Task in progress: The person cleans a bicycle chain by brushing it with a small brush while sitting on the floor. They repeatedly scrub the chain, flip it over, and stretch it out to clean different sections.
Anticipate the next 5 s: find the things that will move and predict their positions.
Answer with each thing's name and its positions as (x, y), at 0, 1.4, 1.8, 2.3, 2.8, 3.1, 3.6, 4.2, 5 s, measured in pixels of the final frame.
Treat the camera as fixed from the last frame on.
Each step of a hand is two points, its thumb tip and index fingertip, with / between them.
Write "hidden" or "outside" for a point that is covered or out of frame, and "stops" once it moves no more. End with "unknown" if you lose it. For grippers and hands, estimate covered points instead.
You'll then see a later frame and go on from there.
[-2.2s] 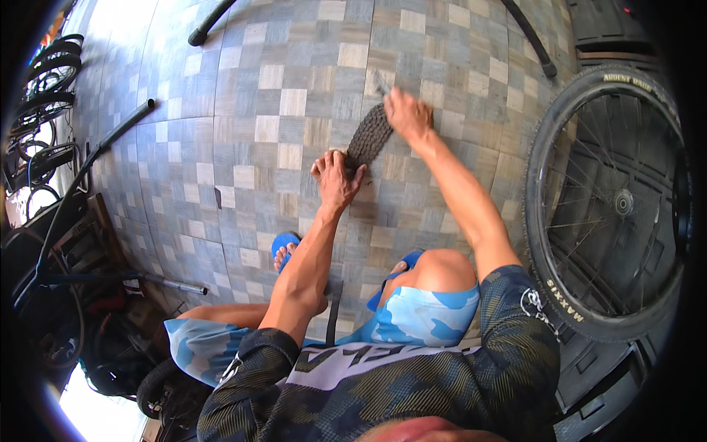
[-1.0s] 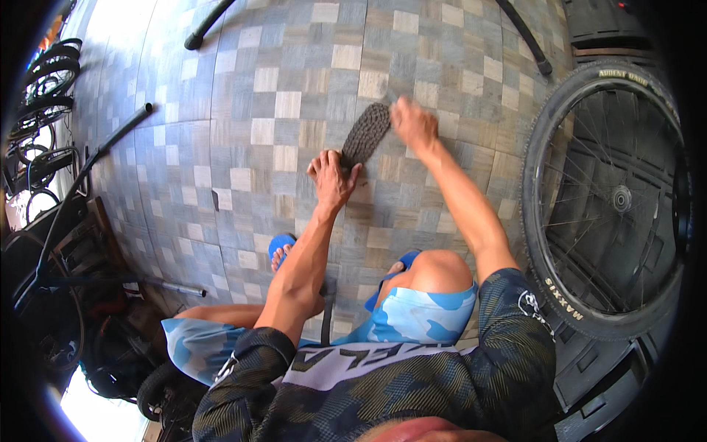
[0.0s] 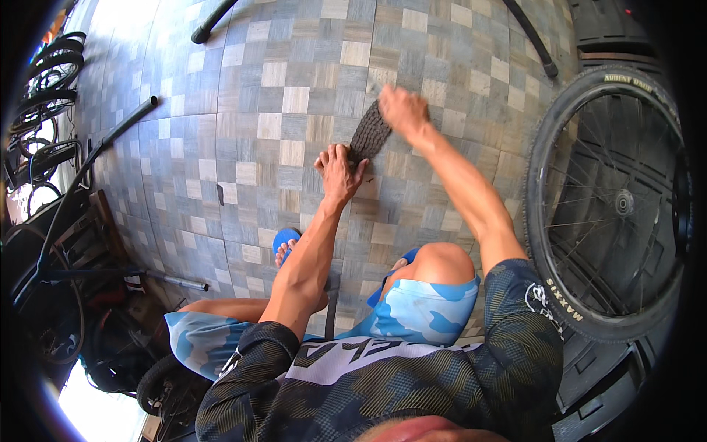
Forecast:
small brush with gray handle: (387, 95) (379, 77) (377, 82) (393, 87) (357, 134) (355, 133) (391, 94) (431, 68) (433, 164)
left hand: (364, 162)/(346, 149) (365, 161)/(348, 148) (365, 161)/(349, 148) (365, 161)/(348, 149) (362, 161)/(346, 148) (362, 160)/(345, 147) (365, 161)/(347, 147) (369, 157)/(350, 144) (387, 159)/(374, 123)
right hand: (378, 100)/(385, 109) (373, 89)/(382, 97) (372, 96)/(380, 102) (385, 96)/(393, 104) (390, 99)/(399, 105) (368, 125)/(380, 130) (388, 102)/(398, 109) (430, 75)/(440, 79) (433, 161)/(445, 154)

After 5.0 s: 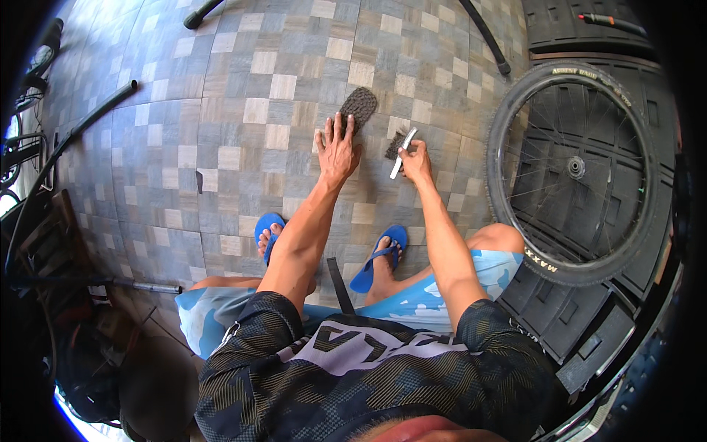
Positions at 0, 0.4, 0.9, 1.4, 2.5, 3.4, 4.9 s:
small brush with gray handle: (401, 150) (400, 136) (404, 130) (406, 122) (348, 108) (362, 104) (369, 90)
left hand: (361, 146)/(351, 112) (350, 143)/(335, 114) (349, 146)/(328, 116) (350, 144)/(328, 121) (350, 143)/(334, 125) stops
right hand: (401, 147)/(412, 142) (400, 142)/(397, 128) (402, 121)/(409, 120) (397, 130)/(407, 129) (356, 100)/(362, 97) (360, 109)/(366, 106) (367, 94)/(375, 95)

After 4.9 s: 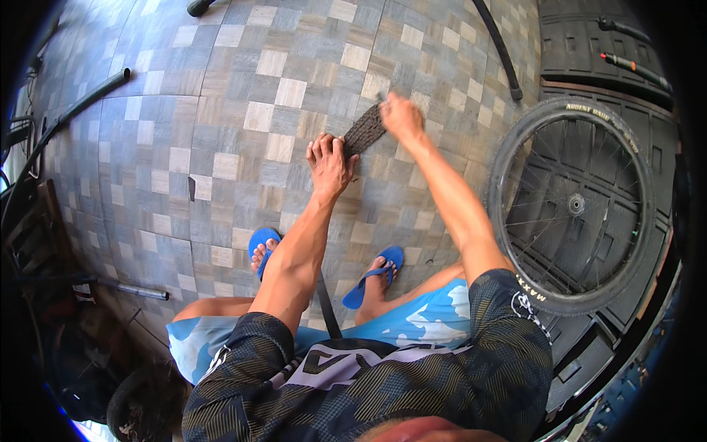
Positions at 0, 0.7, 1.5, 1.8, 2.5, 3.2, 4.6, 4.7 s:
dark bicycle chain: (363, 131) (367, 129) (360, 135) (360, 133) (363, 133) (354, 134) (364, 153) (378, 140)
small brush with gray handle: (383, 103) (394, 88) (382, 118) (382, 122) (398, 117) (367, 117) (451, 130) (454, 129)
left hand: (356, 158)/(342, 139) (357, 158)/(342, 140) (357, 157)/(342, 138) (356, 156)/(341, 137) (357, 158)/(342, 139) (352, 157)/(340, 137) (354, 142)/(373, 132) (361, 141)/(372, 118)
right hand: (382, 107)/(389, 108) (386, 99)/(392, 102) (380, 119)/(388, 121) (384, 120)/(392, 124) (388, 128)/(397, 132) (366, 118)/(372, 122) (451, 138)/(457, 139) (452, 135)/(459, 137)

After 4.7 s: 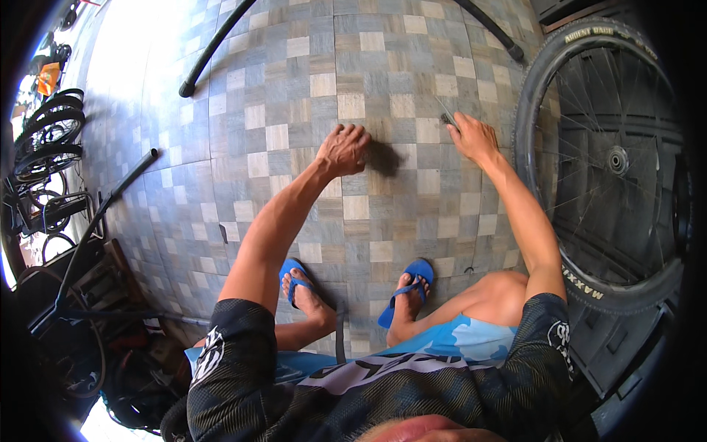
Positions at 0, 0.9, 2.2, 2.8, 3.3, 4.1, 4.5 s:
dark bicycle chain: (378, 156) (359, 131) (361, 142) stops
small brush with gray handle: (450, 118) (386, 117) (389, 106) (397, 93) (391, 114) (382, 124) (372, 96)
left hand: (361, 161)/(365, 137) (359, 178)/(352, 154) (359, 179)/(351, 169) (359, 174)/(351, 164) stops
right hand: (450, 126)/(459, 125) (393, 128)/(402, 123) (369, 130)/(378, 133) (380, 115)/(389, 119) (380, 123)/(390, 128) (378, 125)/(388, 129) (360, 104)/(372, 108)

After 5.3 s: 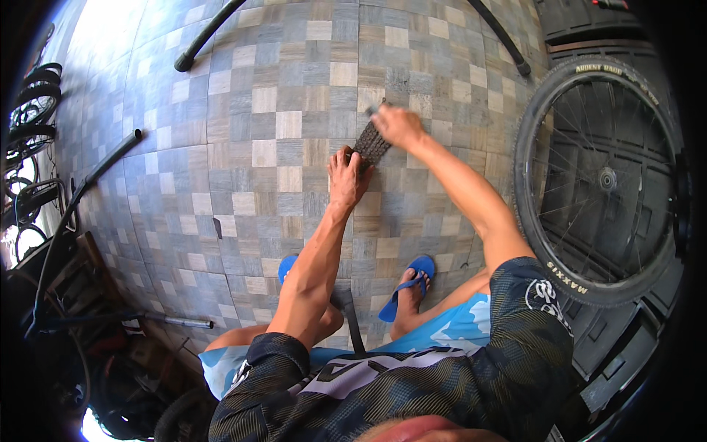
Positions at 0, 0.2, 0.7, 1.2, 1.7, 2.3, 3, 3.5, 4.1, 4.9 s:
small brush with gray handle: (374, 114) (379, 106) (403, 95) (382, 108) (364, 129) (369, 126) (360, 135) (405, 81) (395, 104) (378, 127)
right hand: (378, 109)/(387, 112) (382, 103)/(390, 105) (390, 100)/(398, 105) (376, 116)/(386, 119) (372, 125)/(383, 128) (374, 120)/(383, 122) (364, 125)/(375, 128) (401, 91)/(409, 92) (395, 102)/(404, 101) (380, 122)/(388, 123)

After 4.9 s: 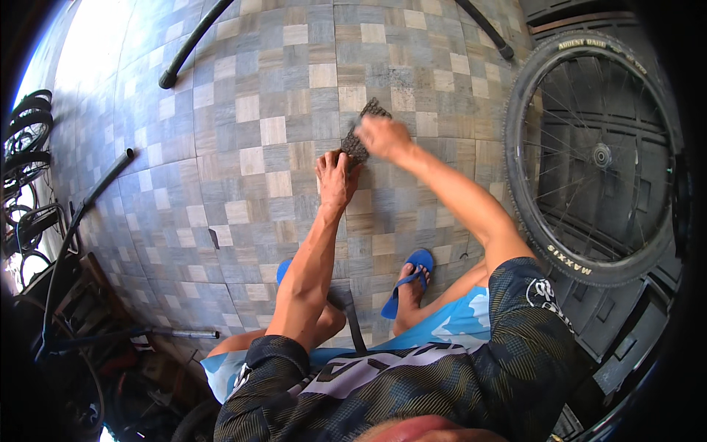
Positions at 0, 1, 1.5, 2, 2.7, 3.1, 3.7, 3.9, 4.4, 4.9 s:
small brush with gray handle: (359, 124) (349, 124) (400, 78) (446, 166) (447, 187) stops
left hand: (360, 167)/(352, 156) (359, 167)/(350, 156) (361, 167)/(353, 155) (359, 169)/(345, 144) (361, 166)/(335, 140) (353, 153)/(346, 145) (369, 145)/(360, 139) (355, 152)/(347, 142) (320, 187)/(305, 180) (270, 187)/(258, 187)
right hand: (364, 119)/(373, 119) (354, 120)/(366, 123) (395, 89)/(407, 93) (444, 158)/(455, 159) (421, 147)/(427, 138) (407, 142)/(406, 119) (372, 154)/(369, 143) (382, 145)/(375, 138) (412, 112)/(409, 112) (473, 80)/(470, 77)

